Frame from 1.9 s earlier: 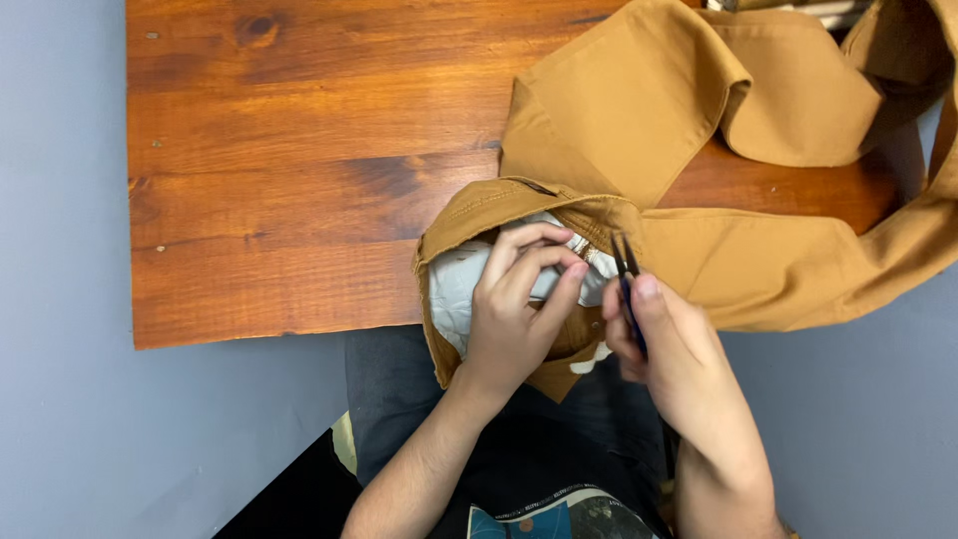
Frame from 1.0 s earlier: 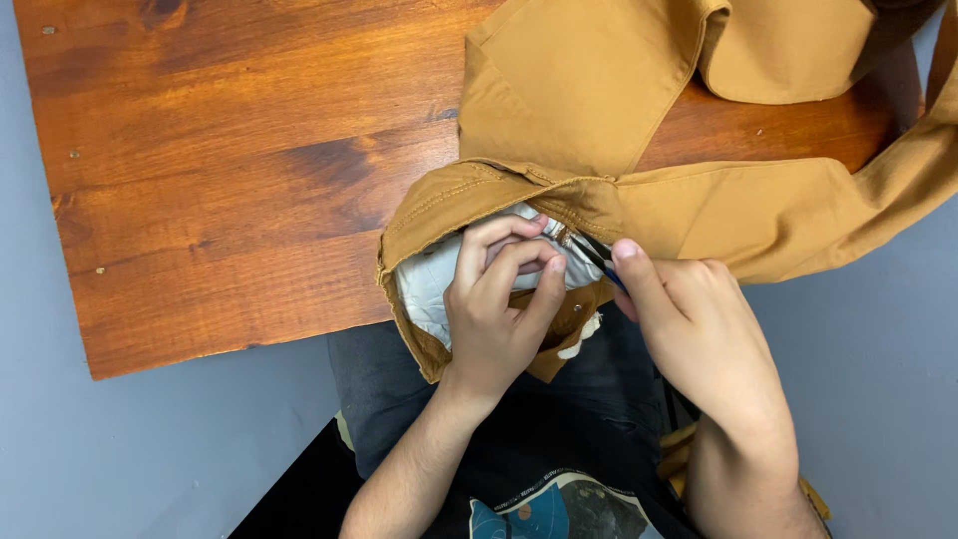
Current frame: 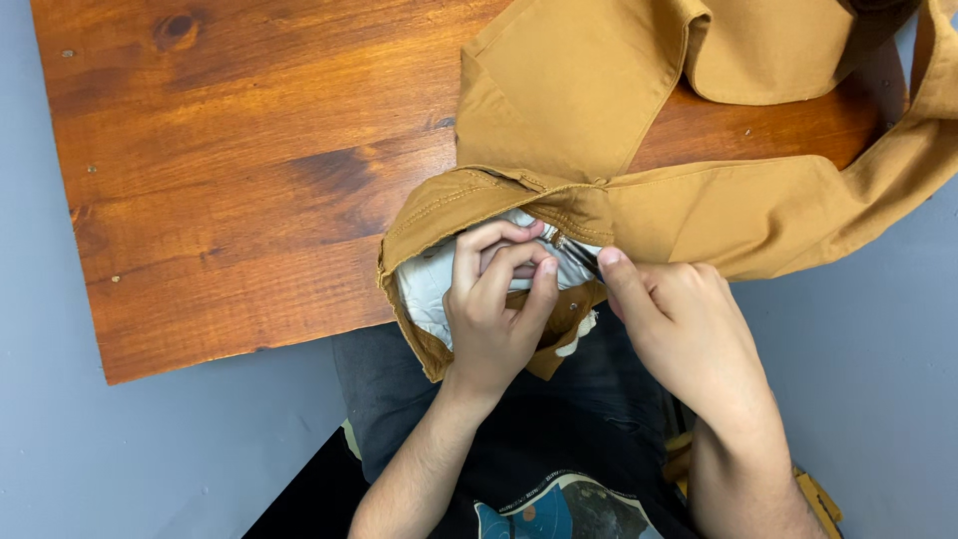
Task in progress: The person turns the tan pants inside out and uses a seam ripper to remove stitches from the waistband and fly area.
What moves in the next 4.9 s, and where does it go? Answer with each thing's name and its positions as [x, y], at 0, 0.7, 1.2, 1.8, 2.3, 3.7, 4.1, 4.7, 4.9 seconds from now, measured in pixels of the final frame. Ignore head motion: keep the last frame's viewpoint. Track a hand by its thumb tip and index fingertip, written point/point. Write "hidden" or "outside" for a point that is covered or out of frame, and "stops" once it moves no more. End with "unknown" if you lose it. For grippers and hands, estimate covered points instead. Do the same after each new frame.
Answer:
tan pants: [596, 177] [602, 181] [602, 181] [626, 200] [596, 166] [493, 129] [383, 77] [390, 117] [430, 118]
blue-handled thread snips: [587, 259] [593, 261] [694, 337] [928, 327] outside hidden hidden [530, 187] [534, 175]
left hand: [544, 265]/[547, 265] [514, 307]/[508, 304] [515, 286]/[523, 180] [471, 248]/[509, 230] [390, 256]/[425, 181] [300, 292]/[268, 233] [328, 281]/[256, 243] [354, 322]/[310, 258] [341, 286]/[343, 304]
right hand: [608, 258]/[653, 332] [615, 261]/[658, 328] [664, 312]/[646, 369] [890, 278]/[913, 262] outside unknown

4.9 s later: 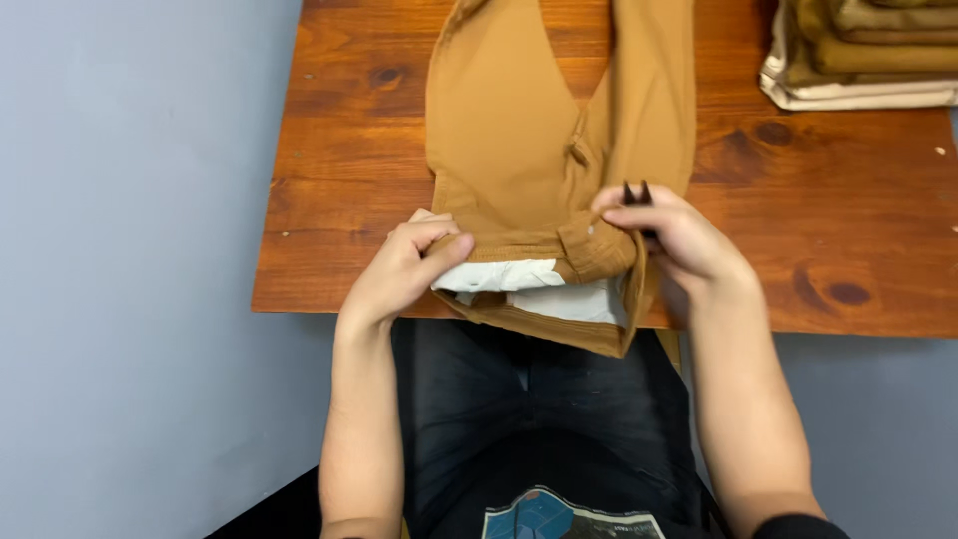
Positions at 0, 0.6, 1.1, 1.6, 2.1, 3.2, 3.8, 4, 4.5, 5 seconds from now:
tan pants: [569, 150] [575, 154] [588, 160] [588, 170] [604, 158] [597, 155] [597, 178] [589, 178] [581, 171] [599, 184]
blue-handled thread snips: [641, 205] [729, 243] [724, 328] [728, 351] [759, 273] [764, 224] [728, 276] [718, 327] [713, 364] hidden
left hand: [470, 252]/[465, 268] [443, 194]/[451, 197] [419, 219]/[438, 221] [452, 316]/[449, 307] [442, 263]/[453, 240] [610, 292]/[585, 214] [553, 211]/[538, 254] [539, 292]/[535, 300] [529, 117]/[494, 113] outside
right hand: [605, 216]/[591, 206] [679, 256]/[677, 234] [671, 315]/[693, 315] [693, 332]/[695, 327] [748, 234]/[743, 223] [719, 219]/[695, 224] [679, 270]/[705, 311] [663, 322]/[704, 360] [651, 376]/[694, 393] [678, 358]/[690, 370]

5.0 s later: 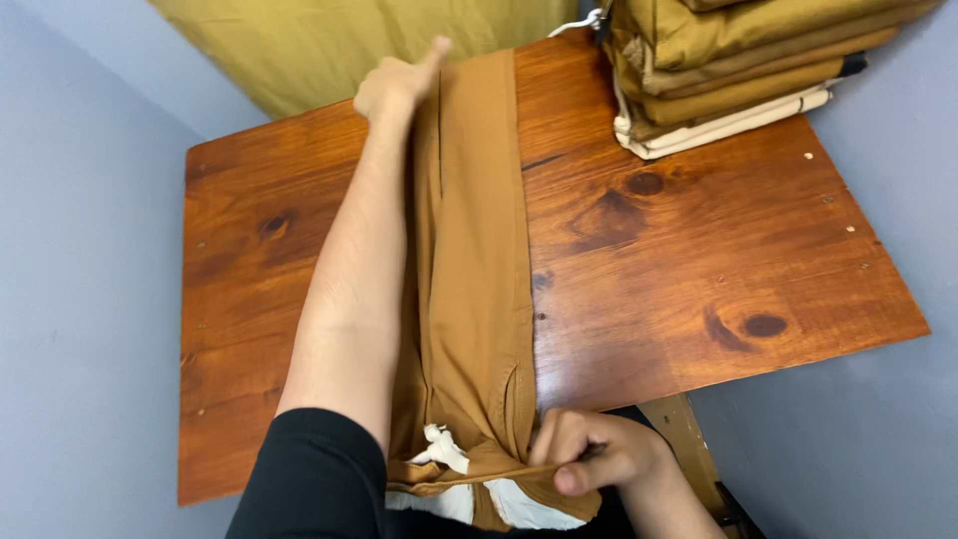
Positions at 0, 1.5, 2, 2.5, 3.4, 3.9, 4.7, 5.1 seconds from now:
tan pants: [472, 292] [355, 288] [386, 304] [380, 324] [396, 347] [396, 353] [396, 354] [403, 351]
blue-handled thread snips: hidden [476, 289] [546, 307] [456, 414] [451, 436] [448, 449] [458, 437] [469, 457]
left hand: [446, 43]/[411, 92] [384, 428]/[341, 391] [386, 361]/[405, 371] [394, 479]/[382, 477] [394, 452]/[401, 448] [394, 465]/[408, 454] [420, 444]/[410, 440] [410, 462]/[415, 456]
right hand: [558, 495]/[597, 479] [438, 280]/[473, 322] [502, 329]/[553, 342] [448, 445]/[413, 373] [497, 449]/[512, 458] [455, 459]/[461, 476] [464, 428]/[507, 472] [477, 440]/[508, 502]

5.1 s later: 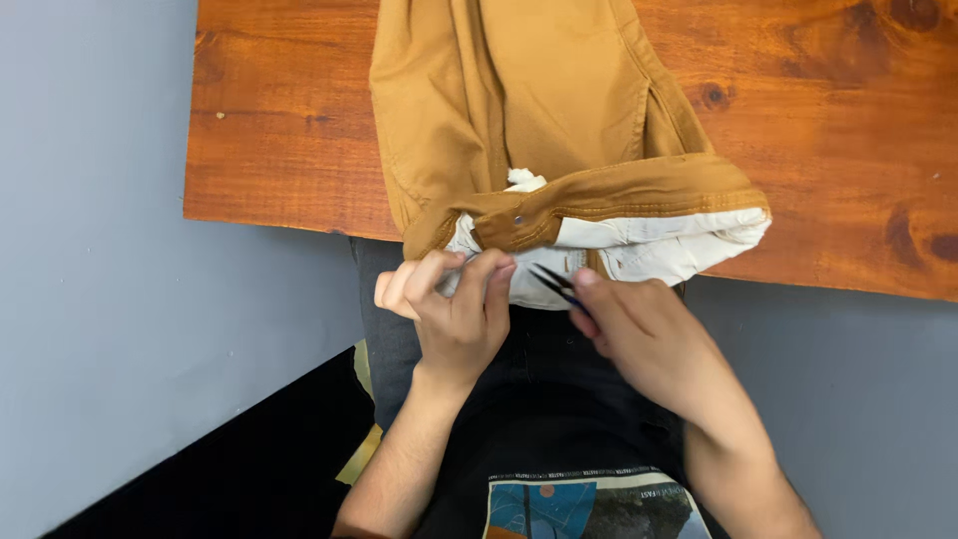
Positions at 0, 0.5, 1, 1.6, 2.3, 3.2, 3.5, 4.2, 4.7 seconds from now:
tan pants: [536, 132] [532, 134] [533, 137] [531, 120] [551, 20] [541, 90] [538, 92] [539, 95] [537, 85]
blue-handled thread snips: [566, 290] [552, 272] [551, 272] [569, 222] [618, 55] [595, 229] [577, 223] [573, 224] [806, 337]
left hand: [503, 271]/[500, 268] [510, 280]/[506, 281] [508, 284]/[505, 286] [489, 252]/[496, 257] [506, 63]/[521, 54] [503, 237]/[509, 253] [503, 239]/[510, 256] [508, 244]/[515, 259] [695, 375]/[689, 373]
right hand: [587, 275]/[595, 350] [572, 260]/[576, 330] [570, 262]/[585, 331] [583, 224]/[586, 289] [646, 32]/[613, 132] [557, 216]/[588, 267] [562, 211]/[590, 264] [561, 218]/[590, 265] [833, 331]/[782, 372]

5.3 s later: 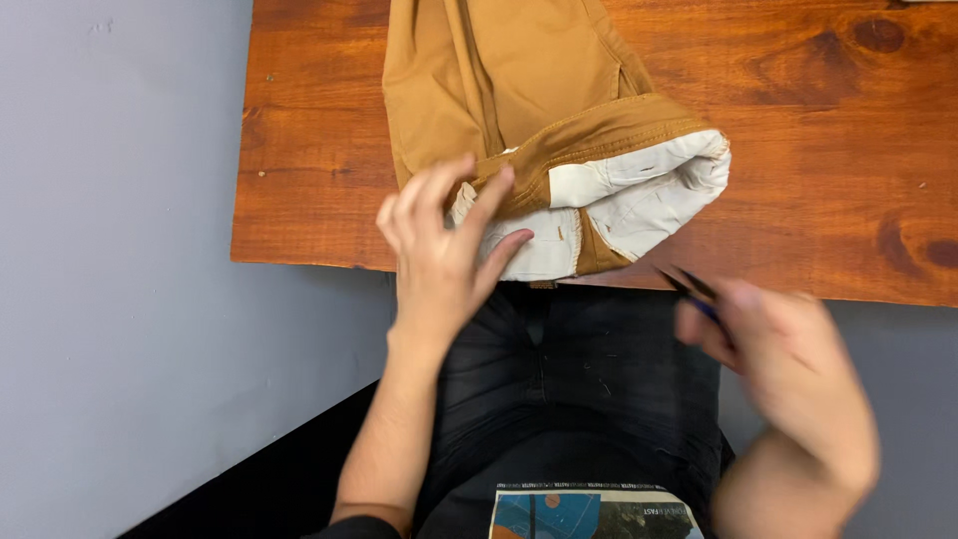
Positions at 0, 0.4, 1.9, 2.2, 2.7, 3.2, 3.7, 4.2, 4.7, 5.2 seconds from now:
tan pants: [527, 117] [529, 105] [540, 133] stops
blue-handled thread snips: [700, 299] [567, 220] [544, 206] [539, 209] [538, 210] [536, 207] [544, 206] stops
left hand: [531, 239]/[502, 178] [527, 190]/[516, 175] [487, 164]/[499, 172] stops
right hand: [727, 298]/[685, 339] [589, 213]/[573, 278] [564, 198]/[567, 260] [558, 200]/[567, 262] [558, 201]/[567, 262] [556, 199]/[561, 258] [565, 200]/[565, 260] stops

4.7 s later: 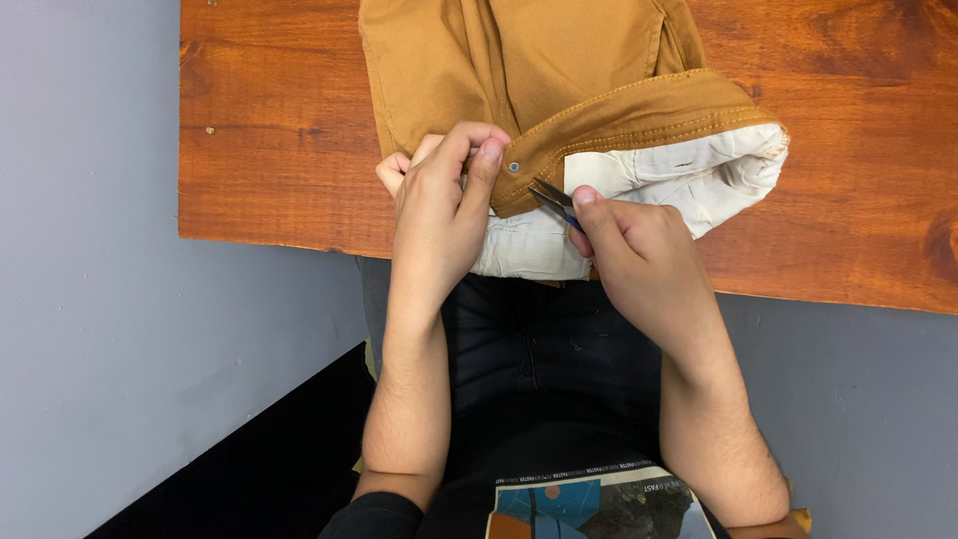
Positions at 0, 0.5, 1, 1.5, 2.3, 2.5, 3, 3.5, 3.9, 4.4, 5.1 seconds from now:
blue-handled thread snips: [561, 205] [561, 206] [559, 206] [551, 199] [553, 206] [552, 204] [547, 192] [548, 219] [589, 203] [545, 212] [543, 215]
left hand: [499, 150]/[513, 147] [498, 151]/[512, 148] [497, 151]/[511, 148] [493, 150]/[508, 150] [498, 149]/[509, 146] [499, 149]/[510, 147] [502, 150]/[510, 148] [498, 150]/[502, 139] [530, 184]/[520, 183] [499, 206]/[493, 212] [531, 285]/[523, 295]
right hand: [584, 195]/[584, 272] [584, 193]/[584, 271] [587, 191]/[581, 270] [577, 194]/[575, 269] [582, 210]/[590, 273] [579, 206]/[588, 273] [576, 198]/[580, 264] [572, 218]/[586, 277] [611, 182]/[588, 255] [562, 197]/[570, 273] [571, 212]/[590, 278]

